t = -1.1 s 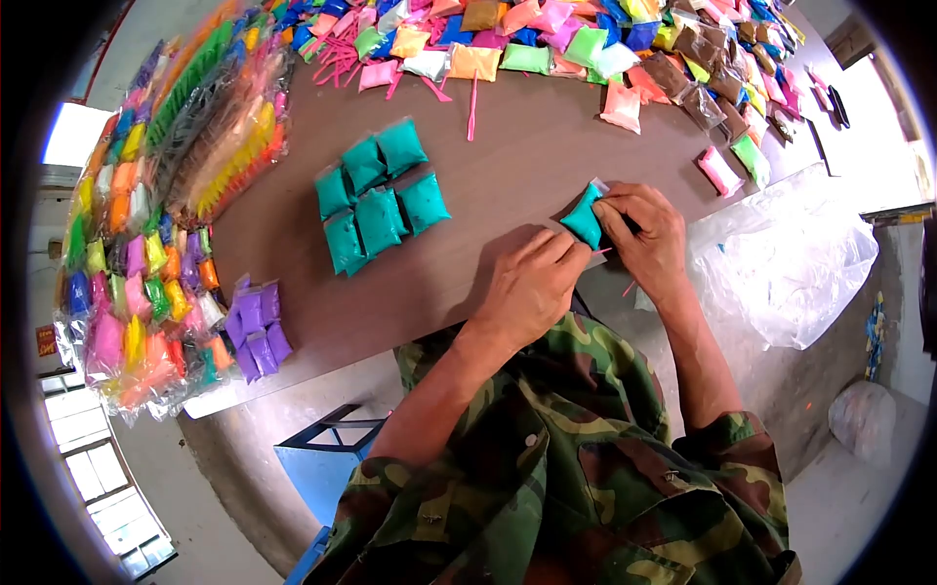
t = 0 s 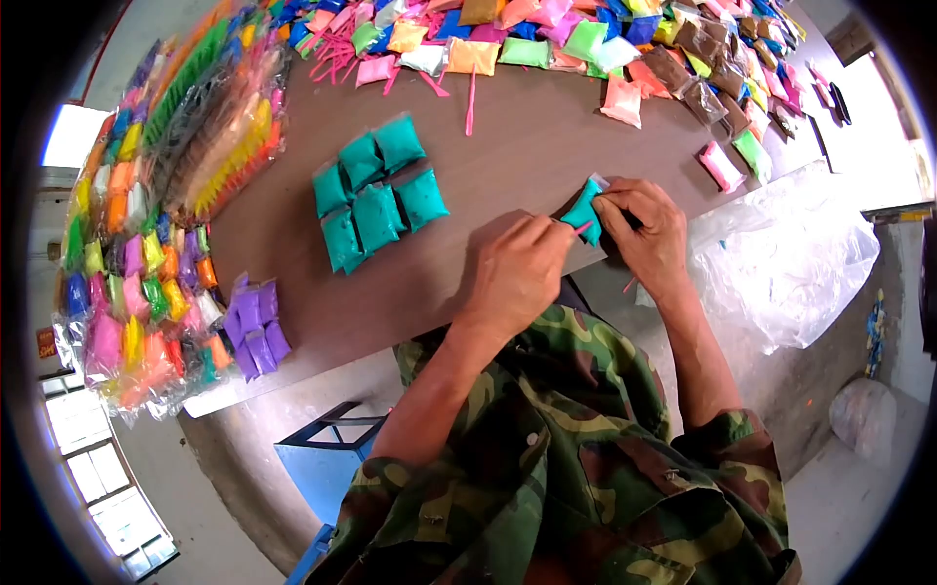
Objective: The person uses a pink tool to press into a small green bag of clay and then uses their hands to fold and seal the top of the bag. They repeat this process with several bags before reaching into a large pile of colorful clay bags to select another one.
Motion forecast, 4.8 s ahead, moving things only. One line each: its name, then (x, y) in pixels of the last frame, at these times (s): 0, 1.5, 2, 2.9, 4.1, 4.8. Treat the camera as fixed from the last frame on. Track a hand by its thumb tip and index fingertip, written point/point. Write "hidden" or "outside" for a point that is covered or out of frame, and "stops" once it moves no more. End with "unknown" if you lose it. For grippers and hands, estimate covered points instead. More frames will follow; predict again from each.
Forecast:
teal clay bag: (583, 212) (567, 221) (567, 219) (566, 217) hidden (550, 224)
pink plastic tool: (581, 230) (559, 229) (555, 214) (542, 200) (457, 266) (455, 266)
left hand: (560, 242)/(563, 236) (544, 244)/(542, 247) (544, 233)/(538, 232) (540, 222)/(534, 225) (454, 282)/(449, 284) (454, 282)/(447, 281)
right hand: (600, 207)/(606, 200) (587, 222)/(587, 200) (588, 213)/(588, 201) (589, 213)/(588, 202) unknown

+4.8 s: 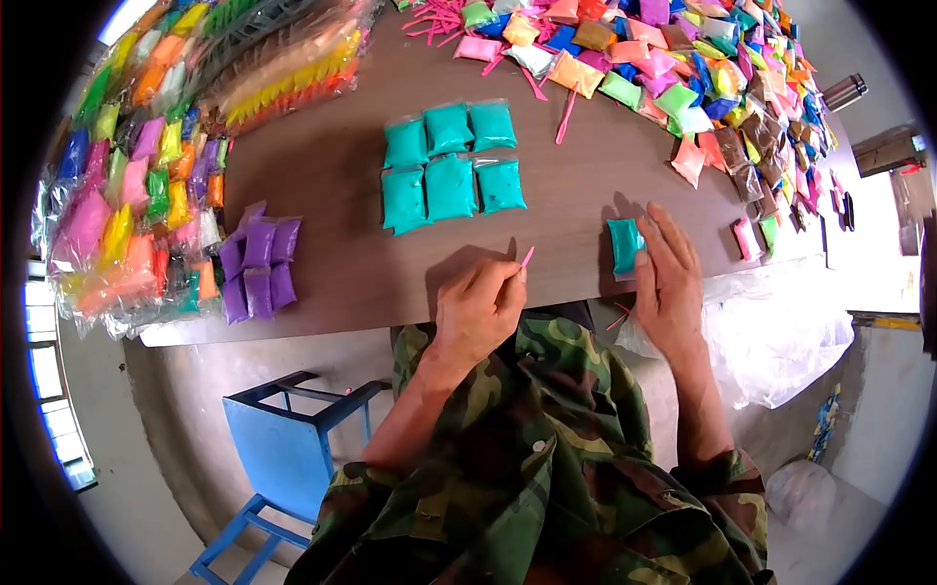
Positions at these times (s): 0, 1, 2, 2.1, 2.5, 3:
teal clay bag: (624, 246) (550, 204) (496, 180) stops
long pink plastic tool: (565, 117) (565, 117) (565, 117) (565, 117) (570, 113) (588, 235)
right hand: (643, 256)/(643, 224) (568, 196)/(573, 199) (517, 183)/(534, 202) (536, 180)/(547, 194) (565, 111)/(579, 122) (598, 241)/(595, 249)

